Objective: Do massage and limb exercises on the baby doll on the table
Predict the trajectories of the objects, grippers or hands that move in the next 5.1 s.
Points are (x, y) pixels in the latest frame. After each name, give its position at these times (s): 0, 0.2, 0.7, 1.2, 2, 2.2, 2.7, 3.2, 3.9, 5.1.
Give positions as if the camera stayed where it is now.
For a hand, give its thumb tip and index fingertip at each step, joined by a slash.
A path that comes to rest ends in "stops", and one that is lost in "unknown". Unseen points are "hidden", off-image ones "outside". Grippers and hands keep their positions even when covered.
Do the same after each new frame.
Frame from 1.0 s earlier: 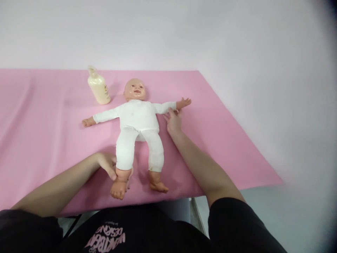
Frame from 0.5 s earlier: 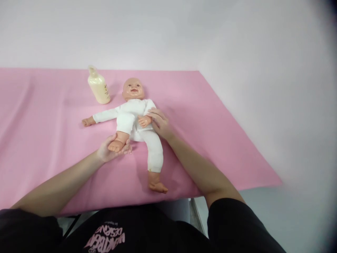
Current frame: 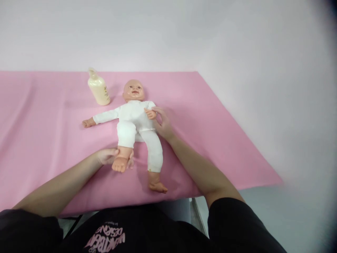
left hand: (117, 151)/(128, 158) (111, 172)/(124, 176) (116, 187)/(133, 183) (102, 155)/(115, 162) (118, 131)/(124, 142) stops
right hand: (151, 118)/(152, 110) (161, 110)/(167, 102) (170, 108)/(174, 106) (165, 109)/(173, 102) (149, 122)/(143, 119) (150, 122)/(143, 119) (150, 122)/(142, 120) (151, 121)/(147, 115) (172, 108)/(174, 106) (170, 107)/(174, 105)

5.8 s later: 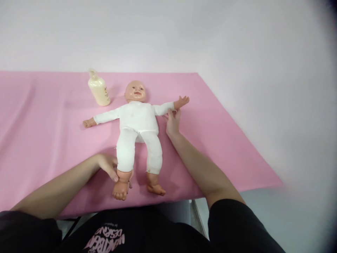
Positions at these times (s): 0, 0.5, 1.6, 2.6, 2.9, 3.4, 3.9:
left hand: (114, 185)/(126, 177) (112, 130)/(117, 144) (104, 164)/(118, 165) unknown
right hand: (169, 108)/(174, 103) (157, 116)/(160, 106) (165, 109)/(170, 101) (157, 117)/(161, 105) (149, 123)/(145, 117) (154, 118)/(155, 108) (173, 109)/(173, 107)

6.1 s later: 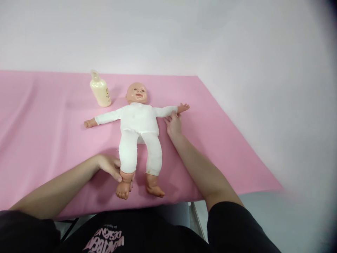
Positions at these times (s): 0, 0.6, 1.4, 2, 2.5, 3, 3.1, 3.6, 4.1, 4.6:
left hand: (119, 187)/(126, 181) (113, 135)/(118, 146) (111, 146)/(120, 157) (121, 186)/(131, 188) (106, 151)/(117, 160) (121, 136)/(129, 148) (122, 143)/(131, 154) (131, 177)/(135, 168) (134, 184)/(136, 184) (110, 152)/(121, 161)
right hand: (172, 111)/(175, 108) (162, 114)/(167, 106) (157, 117)/(161, 107) (171, 110)/(172, 108) (162, 114)/(168, 105) (151, 122)/(146, 118) (151, 122)/(148, 116) (165, 112)/(170, 105) (173, 111)/(176, 109) (162, 114)/(170, 104)

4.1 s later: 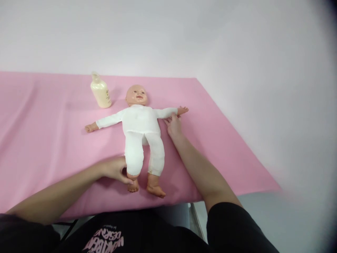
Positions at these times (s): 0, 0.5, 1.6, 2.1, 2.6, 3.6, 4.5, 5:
left hand: (133, 185)/(136, 185) (110, 153)/(121, 161) (107, 190)/(125, 190) (111, 193)/(129, 188) (108, 135)/(114, 147) (107, 168)/(122, 172) (108, 145)/(115, 152) (119, 134)/(126, 144)
right hand: (172, 112)/(175, 110) (162, 115)/(169, 106) (168, 112)/(173, 106) (172, 112)/(174, 109) (161, 116)/(166, 107) (165, 113)/(170, 106) (166, 113)/(171, 106) (150, 125)/(147, 119)

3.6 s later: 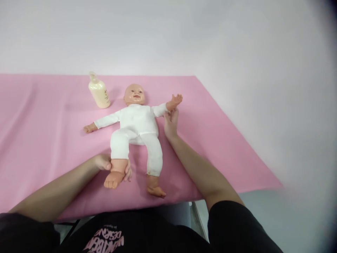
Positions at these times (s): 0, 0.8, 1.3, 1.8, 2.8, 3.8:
left hand: (107, 168)/(122, 172) (107, 145)/(114, 152) (119, 134)/(126, 144) (106, 165)/(118, 160) (107, 141)/(116, 150) (110, 159)/(121, 165)
right hand: (164, 112)/(169, 105) (165, 112)/(170, 105) (149, 124)/(146, 118) (161, 113)/(166, 105) (161, 114)/(166, 105) (154, 119)/(157, 109)

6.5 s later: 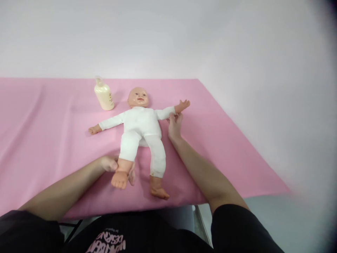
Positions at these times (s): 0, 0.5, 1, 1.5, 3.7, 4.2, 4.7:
left hand: (114, 169)/(126, 175) (122, 140)/(129, 151) unknown
right hand: (171, 113)/(174, 109) (154, 125)/(151, 117) (164, 115)/(168, 108) (176, 110)/(179, 104) unknown

